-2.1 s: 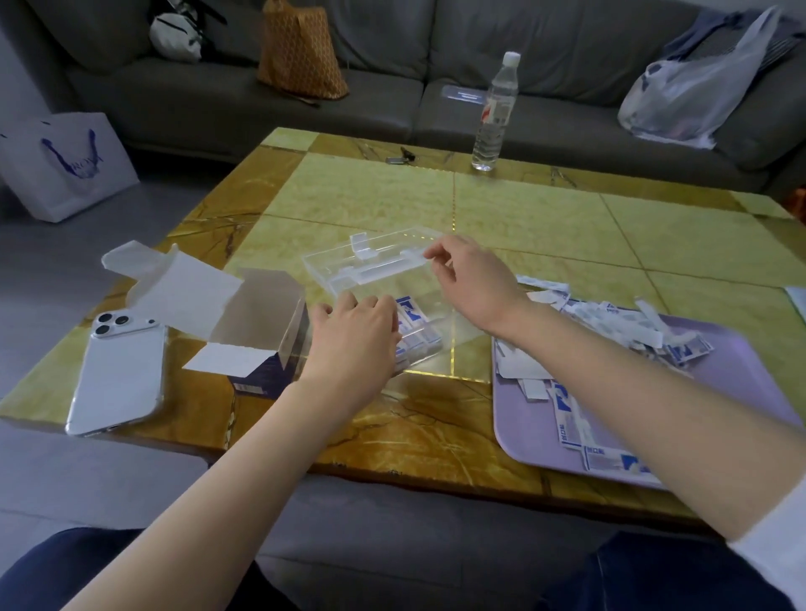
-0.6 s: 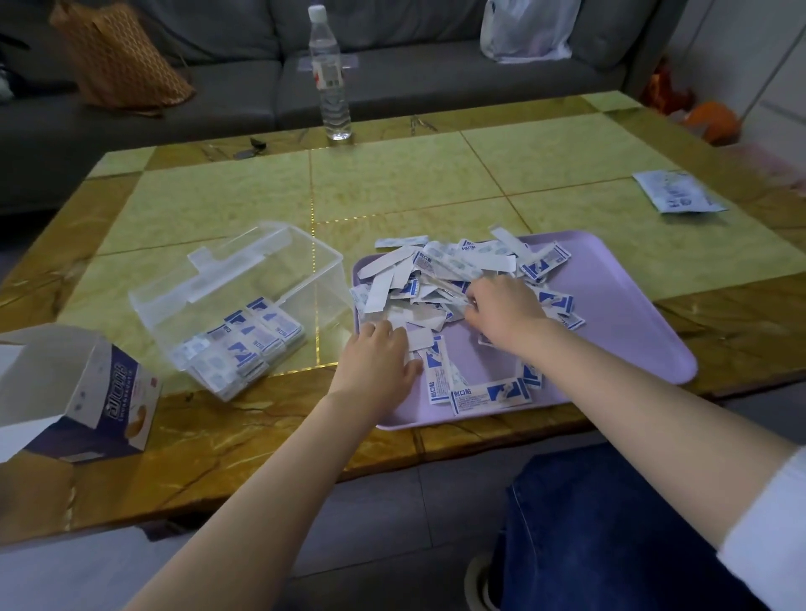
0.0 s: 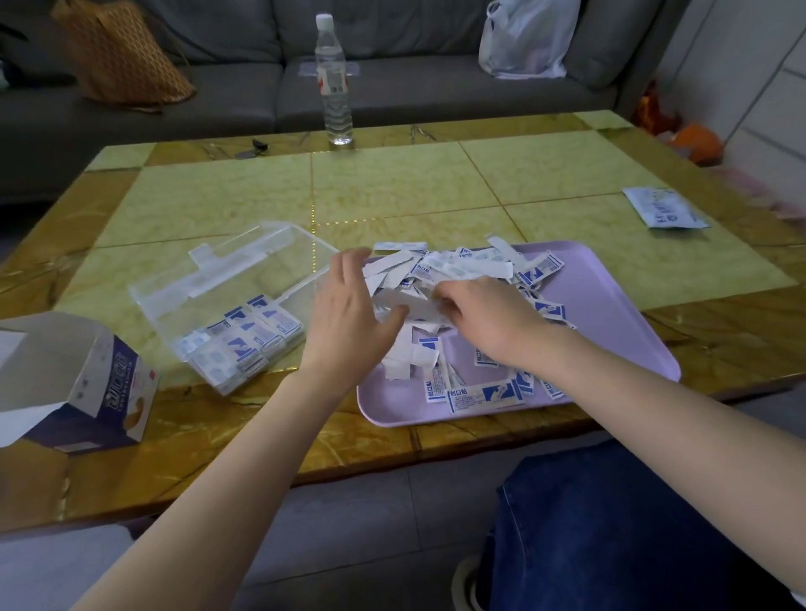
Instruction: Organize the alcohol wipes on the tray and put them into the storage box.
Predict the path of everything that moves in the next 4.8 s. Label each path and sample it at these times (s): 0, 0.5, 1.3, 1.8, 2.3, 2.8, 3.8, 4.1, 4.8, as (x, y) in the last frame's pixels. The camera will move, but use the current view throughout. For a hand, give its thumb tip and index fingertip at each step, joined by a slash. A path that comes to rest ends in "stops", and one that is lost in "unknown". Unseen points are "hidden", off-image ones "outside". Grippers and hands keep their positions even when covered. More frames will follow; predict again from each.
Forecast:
stack of alcohol wipe packets: (413, 306) (427, 342) (428, 318) (423, 289) (436, 336) (423, 321) (412, 337) (424, 348) (413, 346)
left hand: (402, 300)/(371, 250) (400, 335)/(398, 341) (419, 312)/(413, 335) (409, 308)/(404, 307) (423, 338)/(418, 324) (406, 325)/(400, 312) (397, 337)/(400, 295) (401, 350)/(404, 326) (393, 352)/(395, 337)
right hand: (446, 295)/(434, 302) (458, 349)/(446, 333) (420, 296)/(438, 299) (428, 301)/(453, 269) (447, 333)/(445, 330) (437, 323)/(432, 308) (433, 334)/(418, 331) (435, 343)/(429, 324) (434, 345)/(407, 327)

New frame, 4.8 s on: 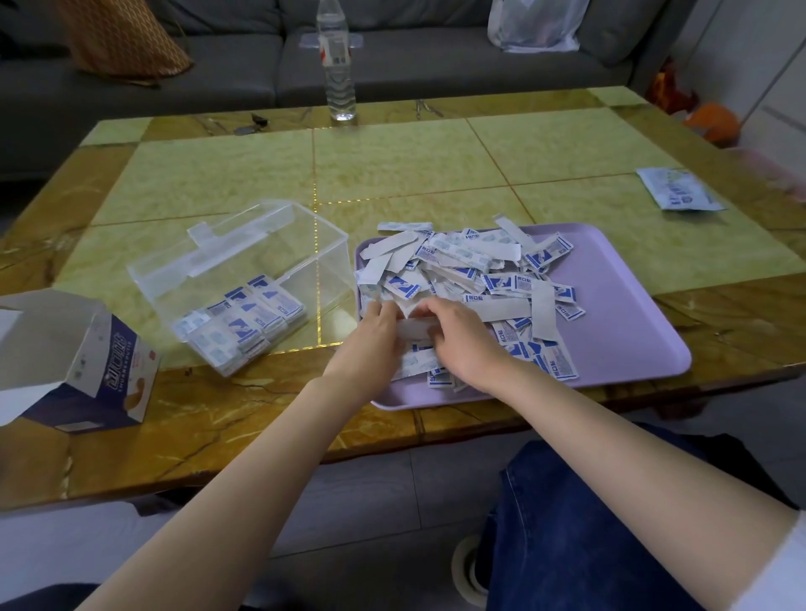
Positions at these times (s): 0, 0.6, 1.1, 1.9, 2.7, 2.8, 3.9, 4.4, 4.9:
stack of alcohol wipe packets: (417, 329) (420, 332) (399, 312) (267, 274) (296, 269) (296, 272) (303, 286) (285, 288) (283, 287)
left hand: (397, 334)/(399, 320) (401, 330)/(398, 314) (363, 322)/(384, 313) (225, 279)/(232, 241) (193, 309)/(194, 311) (191, 308)/(195, 313) (201, 309)/(200, 307) (189, 311)/(198, 314) (188, 311)/(196, 313)
right hand: (438, 328)/(411, 310) (437, 323)/(416, 320) (405, 305)/(403, 317) (272, 272)/(272, 285) (313, 251)/(306, 250) (309, 264)/(315, 267) (301, 279)/(309, 279) (251, 264)/(308, 305) (253, 248)/(300, 287)

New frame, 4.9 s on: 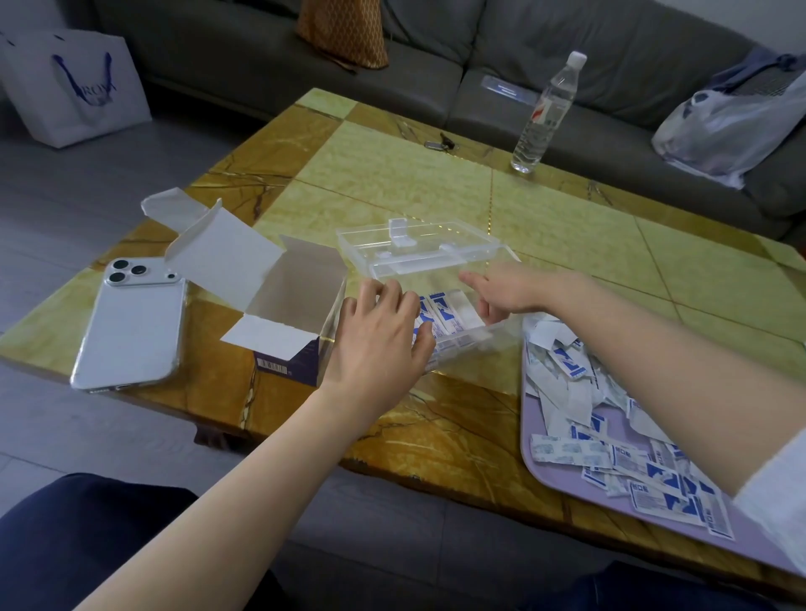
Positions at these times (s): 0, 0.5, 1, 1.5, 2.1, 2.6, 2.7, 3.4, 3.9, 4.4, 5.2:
stack of alcohol wipe packets: hidden hidden hidden hidden hidden hidden hidden (621, 370) (644, 385) (612, 388) (590, 408)
left hand: (427, 314)/(406, 311) (424, 317)/(403, 320) (424, 318)/(402, 322) (422, 318)/(401, 325) (424, 311)/(420, 292) (546, 404)/(559, 380) (558, 410)/(566, 378) (562, 415)/(559, 391) (562, 415)/(560, 389) (608, 393)/(630, 341) (571, 408)/(567, 384)
right hand: (459, 270)/(477, 320) (488, 281)/(481, 278) (458, 290)/(476, 317) (483, 296)/(457, 267) (494, 243)/(490, 256) (617, 407)/(608, 341) (611, 397)/(603, 336) (623, 382)/(627, 368) (653, 393)/(668, 418) (625, 391)/(613, 373) (601, 420)/(594, 380)

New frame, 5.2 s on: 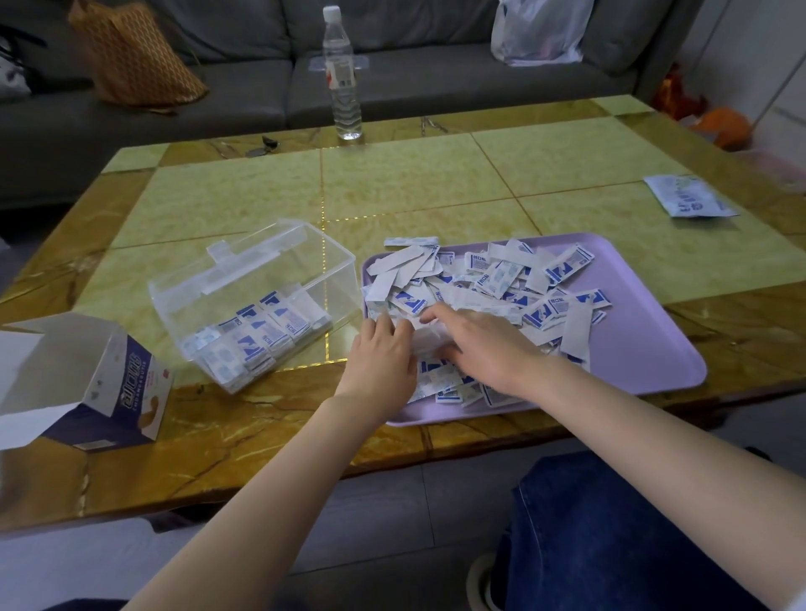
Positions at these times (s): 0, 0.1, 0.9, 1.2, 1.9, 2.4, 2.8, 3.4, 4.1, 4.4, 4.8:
stack of alcohol wipe packets: (428, 336) (430, 338) (431, 329) (426, 335) (424, 338) (426, 348) (424, 343) (423, 342) (358, 315) (280, 279) (217, 278)
left hand: (410, 345)/(405, 324) (412, 345)/(404, 329) (412, 343)/(413, 320) (413, 347)/(414, 325) (410, 343)/(414, 328) (407, 343)/(413, 330) (395, 342)/(393, 345) (401, 342)/(405, 343) (338, 306)/(343, 305) (253, 269)/(254, 267) (176, 329)/(177, 305)
right hand: (439, 342)/(419, 309) (455, 346)/(440, 302) (432, 336)/(420, 315) (433, 324)/(429, 327) (445, 335)/(416, 306) (452, 348)/(423, 321) (452, 340)/(431, 328) (449, 336)/(422, 324) (367, 313)/(365, 311) (298, 279)/(316, 299) (242, 277)/(247, 292)

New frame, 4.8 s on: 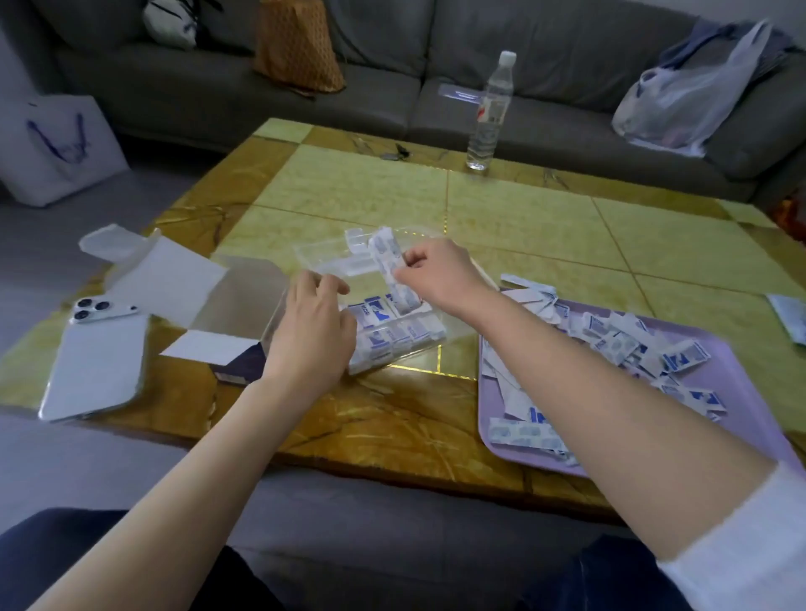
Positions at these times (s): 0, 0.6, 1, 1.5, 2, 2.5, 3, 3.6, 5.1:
stack of alcohol wipe packets: (394, 268) (342, 308) (343, 315) (345, 320) stops
stack of alcohol wipe packets: hidden hidden hidden hidden hidden (593, 358) (581, 351) (553, 355) (572, 323)
left hand: (339, 300)/(342, 279) (341, 306)/(328, 279) (343, 305)/(330, 279) (342, 305)/(330, 277) (459, 346)/(470, 332) (507, 404)/(508, 393) (511, 392)/(508, 379) (521, 347)/(521, 357) (538, 321)/(536, 348)
right hand: (403, 273)/(410, 288) (359, 313)/(359, 317) (363, 319)/(355, 327) (377, 269)/(367, 273) (538, 347)/(550, 318) (593, 371)/(606, 358) (588, 356)/(588, 381) (564, 353)/(559, 339) (579, 323)/(577, 316)

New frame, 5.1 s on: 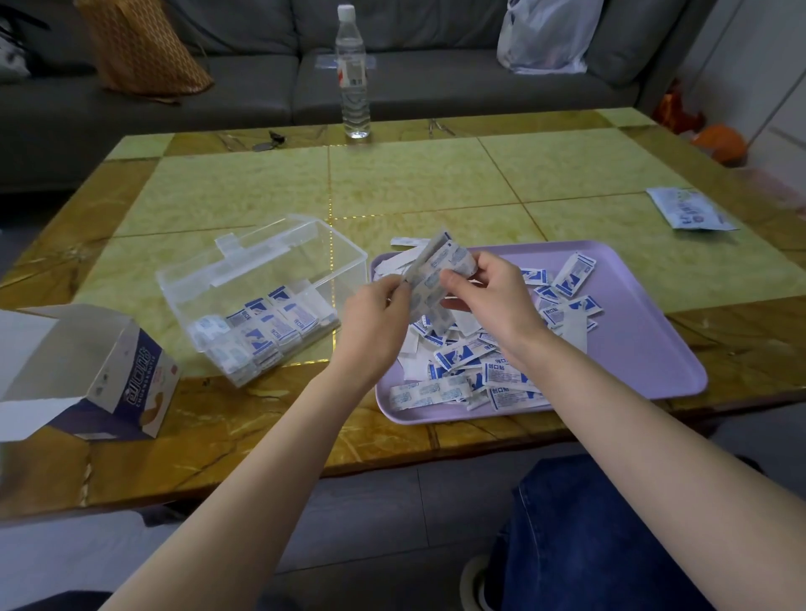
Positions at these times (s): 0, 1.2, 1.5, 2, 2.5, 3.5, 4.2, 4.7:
stack of alcohol wipe packets: (436, 273) (431, 323) (425, 359) (427, 363) (424, 363) (399, 373) (309, 294) (238, 274)
left hand: (400, 281)/(408, 308) (420, 338)/(417, 346) (400, 361)/(407, 342) (408, 367)/(407, 347) (397, 373)/(409, 352) (377, 377)/(382, 368) (284, 274)/(286, 264) (193, 324)/(188, 296)
right hand: (443, 271)/(442, 265) (440, 332)/(445, 291) (448, 366)/(424, 336) (443, 348)/(424, 341) (444, 358)/(417, 344) (434, 375)/(398, 351) (309, 292)/(318, 299) (253, 268)/(262, 277)

